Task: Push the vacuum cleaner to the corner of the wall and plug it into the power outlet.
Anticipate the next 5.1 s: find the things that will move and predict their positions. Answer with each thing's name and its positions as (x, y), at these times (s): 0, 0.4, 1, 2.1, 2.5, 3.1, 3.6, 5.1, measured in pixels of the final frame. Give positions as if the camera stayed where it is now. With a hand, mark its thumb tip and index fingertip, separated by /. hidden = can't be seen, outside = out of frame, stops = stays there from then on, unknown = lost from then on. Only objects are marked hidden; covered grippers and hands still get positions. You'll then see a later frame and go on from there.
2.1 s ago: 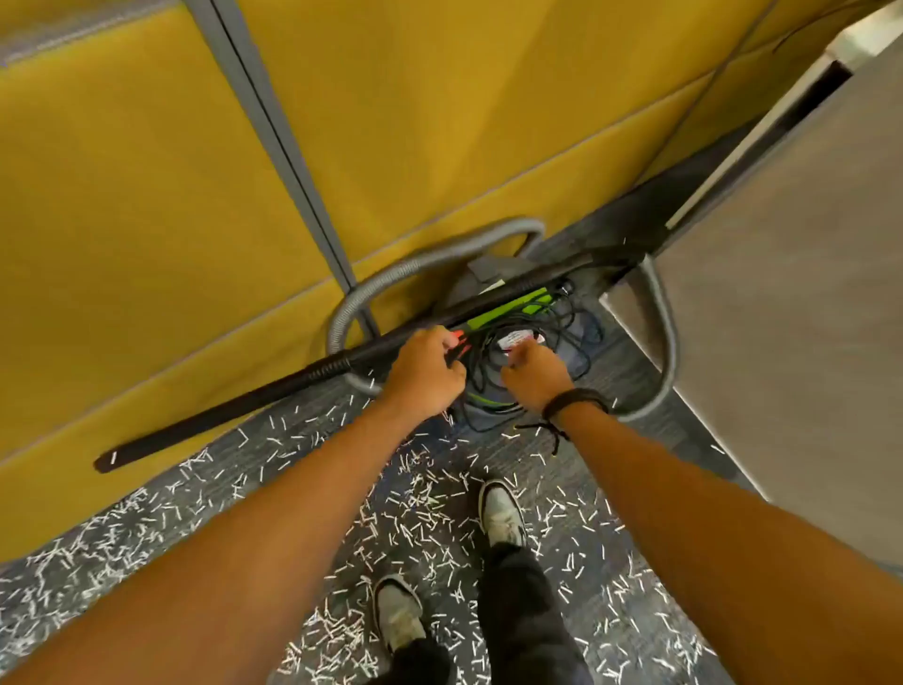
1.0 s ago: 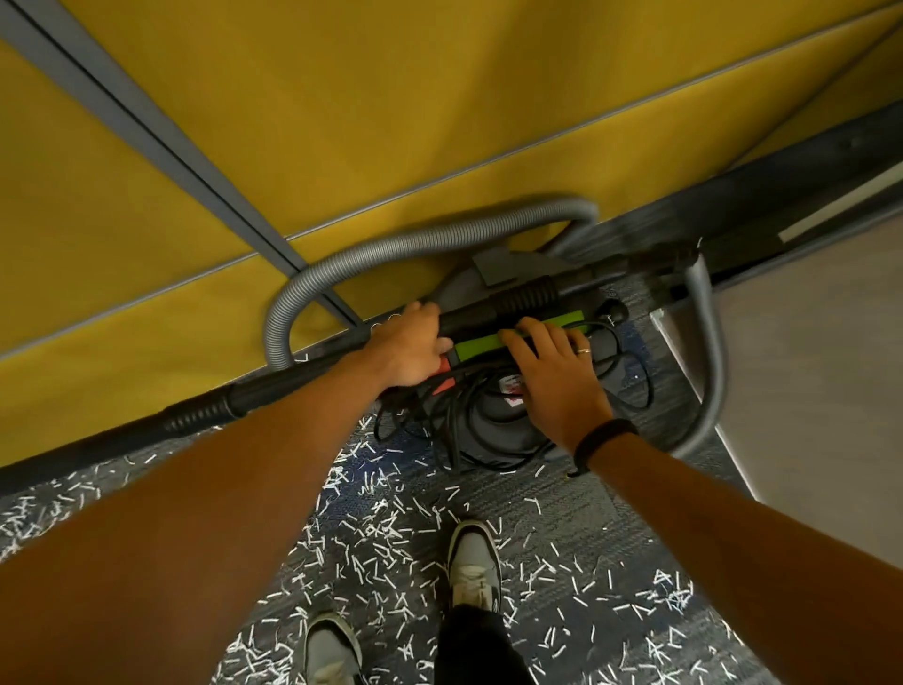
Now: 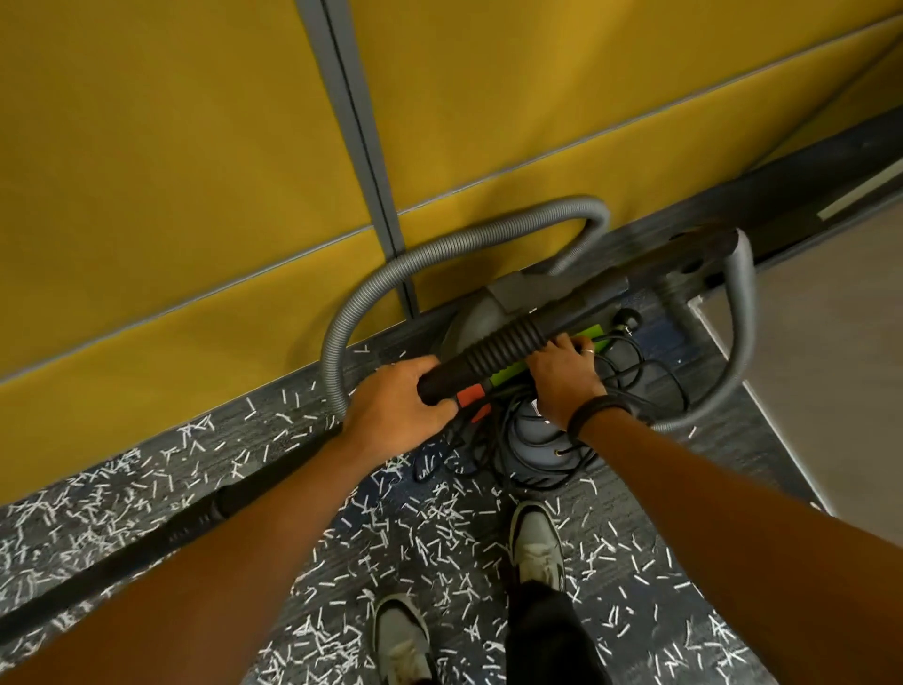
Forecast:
grey canister vacuum cleaner with green handle: (525, 370) (451, 449) (361, 604) outside outside outside outside outside
black vacuum wand: (437, 384) (350, 463) outside outside outside outside outside outside
grey ribbed vacuum hose: (416, 261) (330, 326) (140, 532) outside outside outside outside outside
black power cord with plug: (525, 435) (463, 514) (385, 663) outside outside outside outside outside
left hand: (453, 406)/(444, 394) (365, 487)/(360, 473) outside outside outside outside outside outside
right hand: (538, 388)/(518, 347) (467, 470)/(436, 427) (369, 632)/(327, 588) outside outside outside outside outside

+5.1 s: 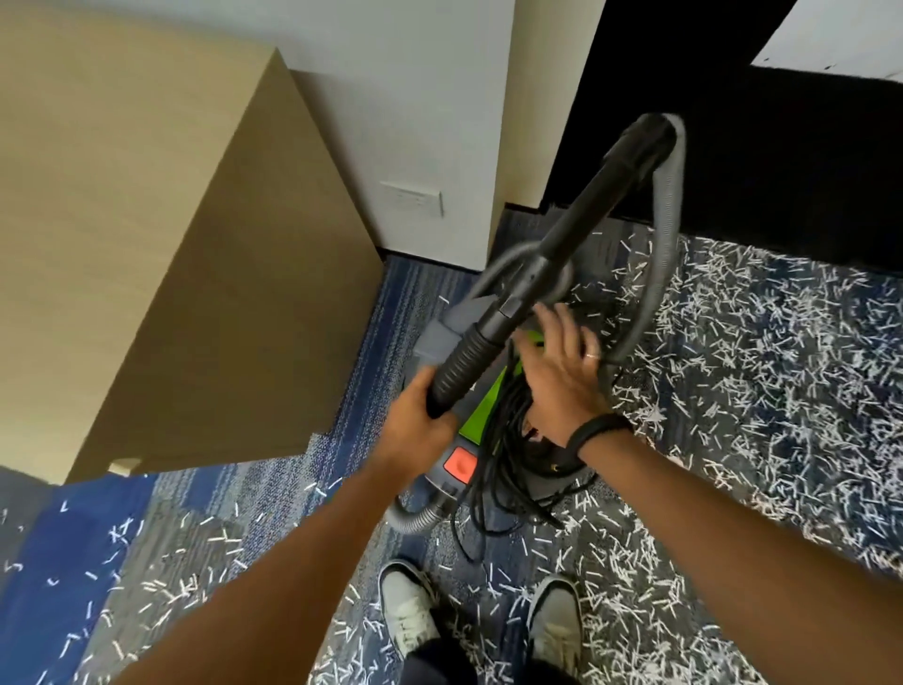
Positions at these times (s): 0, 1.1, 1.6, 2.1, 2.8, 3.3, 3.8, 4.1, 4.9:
grey canister vacuum cleaner with green handle: (505, 400) (495, 398) (495, 398) (495, 398) (495, 398) (495, 398) (495, 398) (495, 398) (411, 395)
black vacuum wand: (463, 367) (497, 353) (488, 368) (472, 382) (459, 400) (430, 421) (407, 430) (397, 423) (372, 391)
grey ribbed vacuum hose: (501, 266) (496, 260) (496, 260) (443, 308) (385, 361) (369, 377) (308, 387) (308, 401) (293, 379)
black power cord with plug: (511, 452) (515, 467) (563, 430) (556, 421) (538, 419) (524, 429) (502, 418) (486, 402) (449, 375)
left hand: (459, 416)/(459, 382) (484, 395)/(484, 371) (410, 362)/(415, 366) unknown
right hand: (547, 407)/(520, 335) (454, 326)/(543, 345) (475, 339)/(534, 333) (466, 369)/(521, 344) (434, 394)/(488, 367) (402, 419)/(452, 385) (380, 431)/(423, 384) (368, 419)/(410, 371) (340, 354)/(385, 339)

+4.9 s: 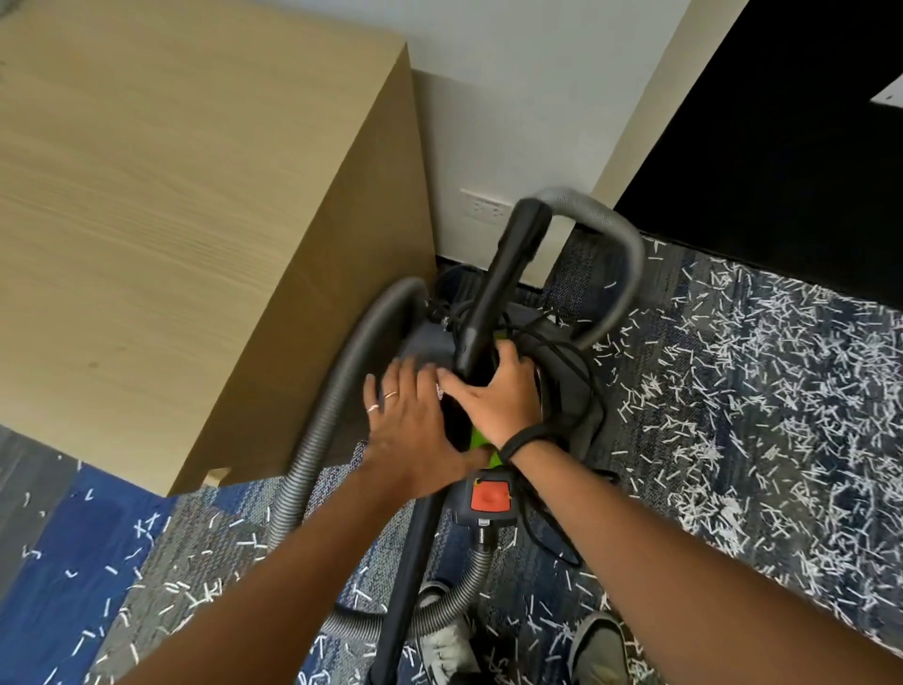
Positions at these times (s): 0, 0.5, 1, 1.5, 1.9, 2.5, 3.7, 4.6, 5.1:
black vacuum wand: (454, 410) (433, 416) (441, 401) (464, 387) (456, 405) (513, 406) (449, 445) stops
black power cord with plug: (550, 403) (526, 382) (552, 285) (469, 264) (483, 246) (512, 243) (511, 148) (520, 228) (538, 266)
left hand: (487, 447)/(435, 377) (475, 360)/(446, 333) (493, 312)/(479, 294) (507, 288)/(508, 288) (506, 271)/(503, 235) (508, 242)/(489, 244) (473, 166)/(474, 181) (509, 242)/(522, 226) (506, 297)/(503, 247)
right hand: (438, 370)/(478, 357) (486, 403)/(514, 345) (544, 318)/(534, 267) (507, 273)/(478, 242) (503, 265)/(495, 255) (576, 271)/(573, 283) (575, 322)/(584, 311) (536, 221)/(526, 244) (584, 251)/(570, 238)

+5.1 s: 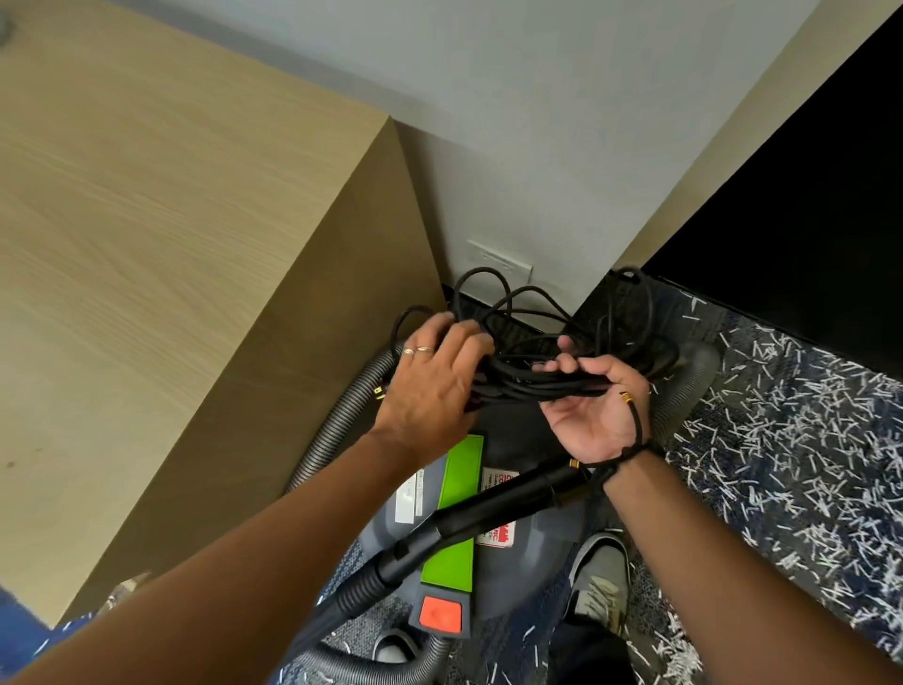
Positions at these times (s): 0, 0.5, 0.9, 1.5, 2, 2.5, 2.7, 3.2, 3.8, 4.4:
black power cord with plug: (522, 367) (547, 296) (567, 265) (571, 235) (581, 197) (528, 312) (482, 334) (455, 302) (502, 304) (513, 296)
left hand: (481, 397)/(483, 344) (482, 279)/(470, 301) (456, 253)/(426, 281) (455, 202)/(473, 259) (445, 373)/(434, 368) (408, 367)/(400, 356) (402, 361)/(403, 345) (443, 252)/(424, 260) (508, 296)/(479, 301) (498, 293)/(506, 295)
right hand: (575, 362)/(560, 344) (625, 270)/(601, 280) (646, 226)/(623, 245) (647, 198)/(631, 214) (670, 160)/(640, 182) (578, 277)/(566, 287) (524, 294)/(516, 303) (473, 346)/(481, 338) (502, 284)/(505, 268) (500, 289)/(489, 293)

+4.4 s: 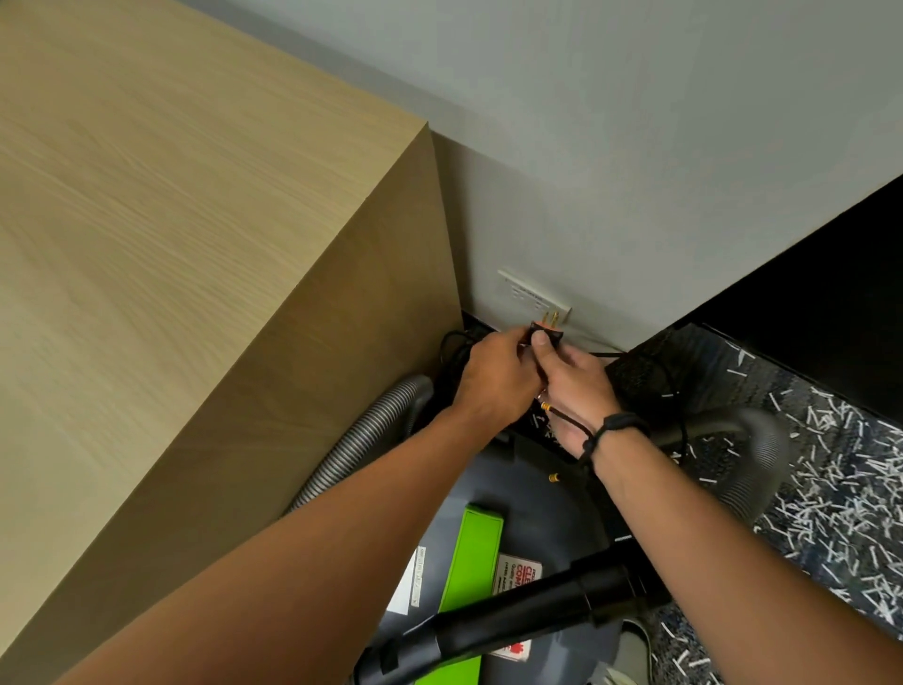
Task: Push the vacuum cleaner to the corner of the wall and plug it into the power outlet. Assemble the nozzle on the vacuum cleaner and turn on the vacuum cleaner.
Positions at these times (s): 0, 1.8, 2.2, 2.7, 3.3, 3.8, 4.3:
black vacuum wand: (437, 643) (437, 643) (437, 643) (437, 643) (437, 643) (437, 643) (415, 643)
black power cord with plug: (550, 346) (540, 346) (530, 343) (534, 340) (532, 345) (524, 387) (524, 387)
left hand: (534, 341)/(542, 343) (501, 276)/(503, 282) (505, 279)/(504, 287) (509, 278)/(505, 288) (514, 272)/(506, 288) (501, 384)/(475, 377) outside/(469, 525)
right hand: (536, 336)/(522, 340) (520, 317)/(516, 332) (518, 316)/(508, 332) (521, 306)/(523, 326) (521, 311)/(526, 323) (513, 360)/(519, 370) outside

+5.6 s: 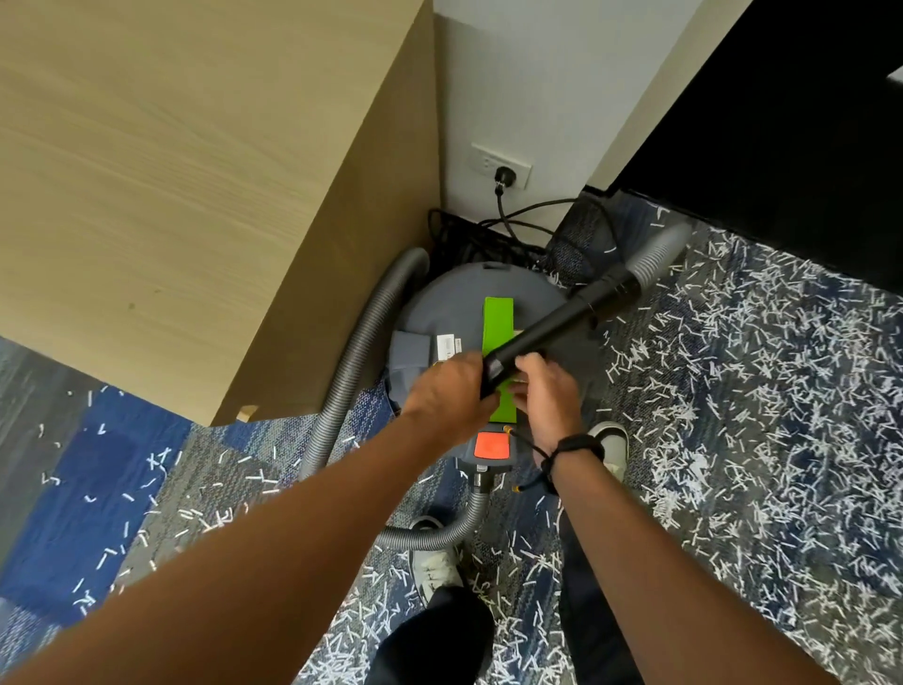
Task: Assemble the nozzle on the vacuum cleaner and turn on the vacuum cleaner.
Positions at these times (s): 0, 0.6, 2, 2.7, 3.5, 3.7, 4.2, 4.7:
black vacuum wand: (473, 384) (544, 417) (627, 404) (650, 429) (678, 435) (672, 453) (735, 448) (733, 433)
left hand: (494, 390)/(475, 371) (620, 459)/(580, 419) (730, 446)/(747, 377) (882, 421)/(876, 367) (827, 491)/(814, 421) (811, 534)/(798, 461) outside outside
right hand: (512, 354)/(505, 374) (663, 297)/(666, 322) (771, 470)/(757, 405) (738, 500)/(799, 424) (805, 476)/(838, 423) (784, 511)/(813, 454) (862, 514)/outside (843, 485)/outside

